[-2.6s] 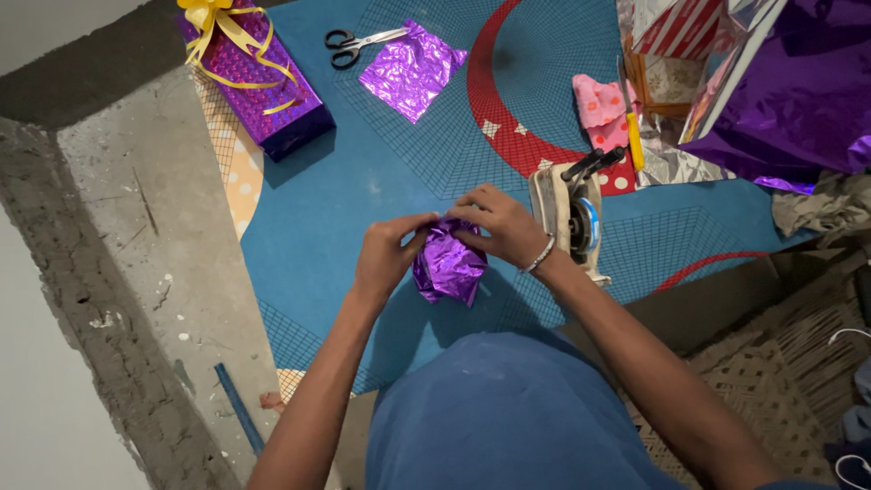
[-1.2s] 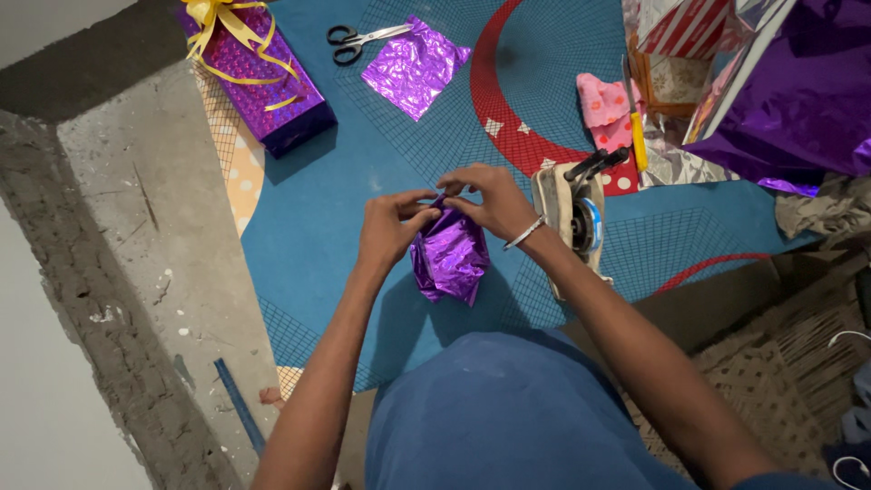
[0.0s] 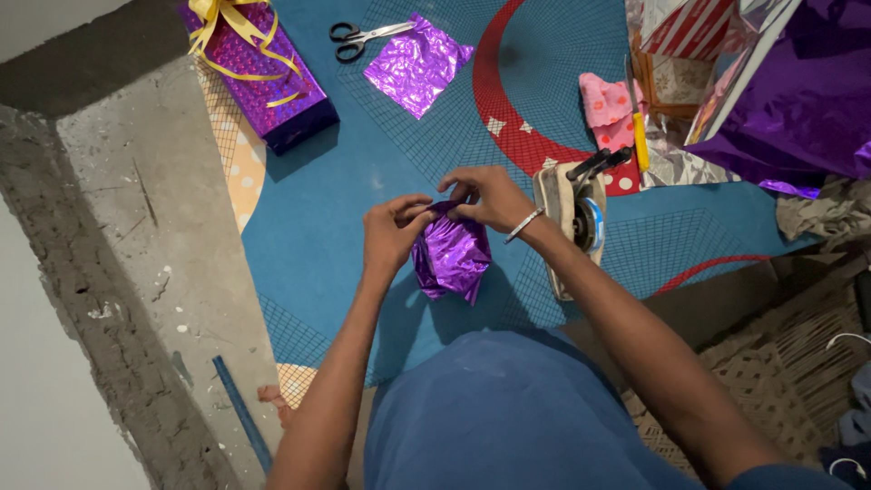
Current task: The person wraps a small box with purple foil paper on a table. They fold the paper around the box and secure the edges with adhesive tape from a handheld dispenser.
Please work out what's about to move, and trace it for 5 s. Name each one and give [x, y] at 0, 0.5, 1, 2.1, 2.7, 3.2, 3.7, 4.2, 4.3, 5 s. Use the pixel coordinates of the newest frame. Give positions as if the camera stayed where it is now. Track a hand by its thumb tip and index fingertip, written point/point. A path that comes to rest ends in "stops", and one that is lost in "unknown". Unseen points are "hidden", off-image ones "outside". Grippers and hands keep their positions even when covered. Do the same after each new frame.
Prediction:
left hand: [430, 215]/[427, 199] [435, 223]/[431, 199] [425, 225]/[432, 215] [417, 244]/[434, 223] [436, 252]/[434, 237] [435, 253]/[438, 235] [433, 259]/[440, 240] [437, 263]/[447, 244] [438, 264]/[448, 244] [436, 265]/[444, 232]
right hand: [453, 216]/[441, 189] [451, 215]/[443, 198] [465, 218]/[456, 208] [477, 230]/[464, 223] [477, 238]/[459, 220] [462, 256]/[446, 227] [472, 249]/[470, 219] [458, 265]/[446, 225] [467, 268]/[454, 229] [477, 294]/[458, 235]

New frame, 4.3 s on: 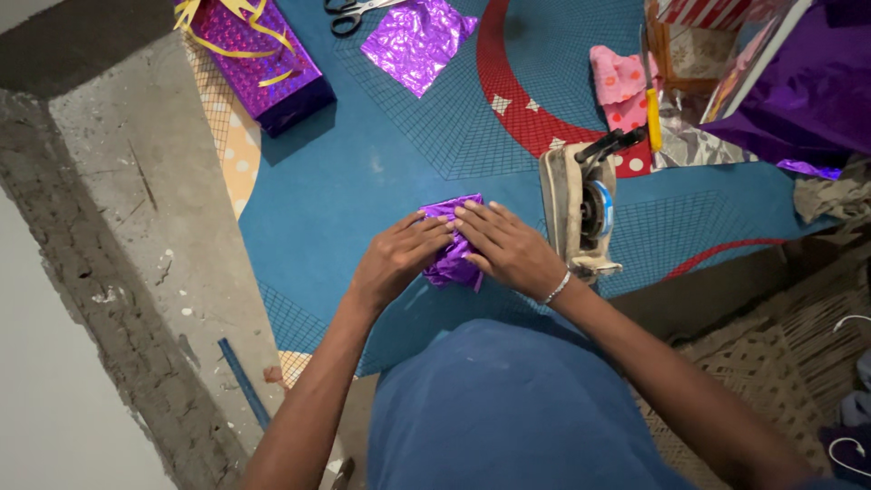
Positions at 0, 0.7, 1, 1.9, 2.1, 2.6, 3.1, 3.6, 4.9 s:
left hand: [440, 254]/[449, 233] [438, 255]/[446, 221] [436, 276]/[451, 223] [436, 272]/[457, 223] [438, 273]/[455, 223] [439, 268]/[453, 222] stops
right hand: [469, 258]/[457, 218] [480, 284]/[461, 224] [485, 270]/[461, 222] [482, 267]/[474, 245] [515, 267]/[515, 255] [598, 254]/[607, 246] [592, 265]/[595, 256] stops

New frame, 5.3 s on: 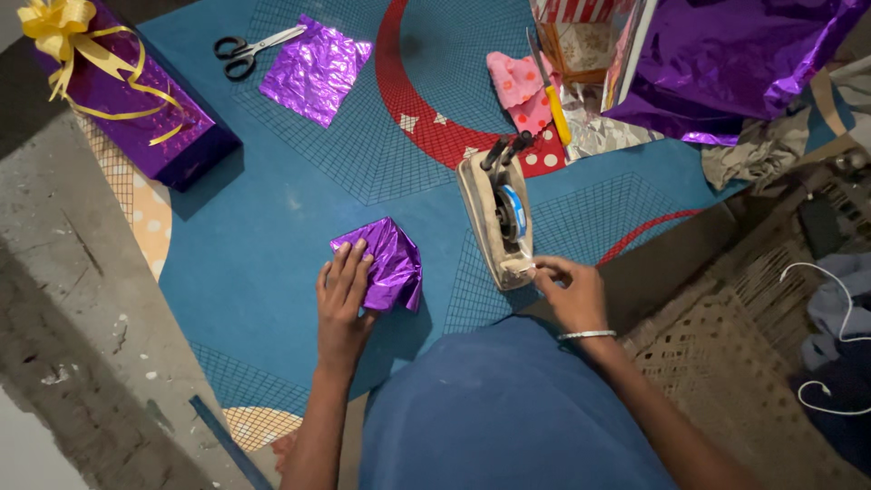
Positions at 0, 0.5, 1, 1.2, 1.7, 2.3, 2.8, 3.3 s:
right hand: [534, 271]/[534, 261] [536, 276]/[550, 257] [542, 282]/[538, 278] [542, 281]/[540, 275] [541, 285]/[539, 277] [542, 283]/[531, 283] stops

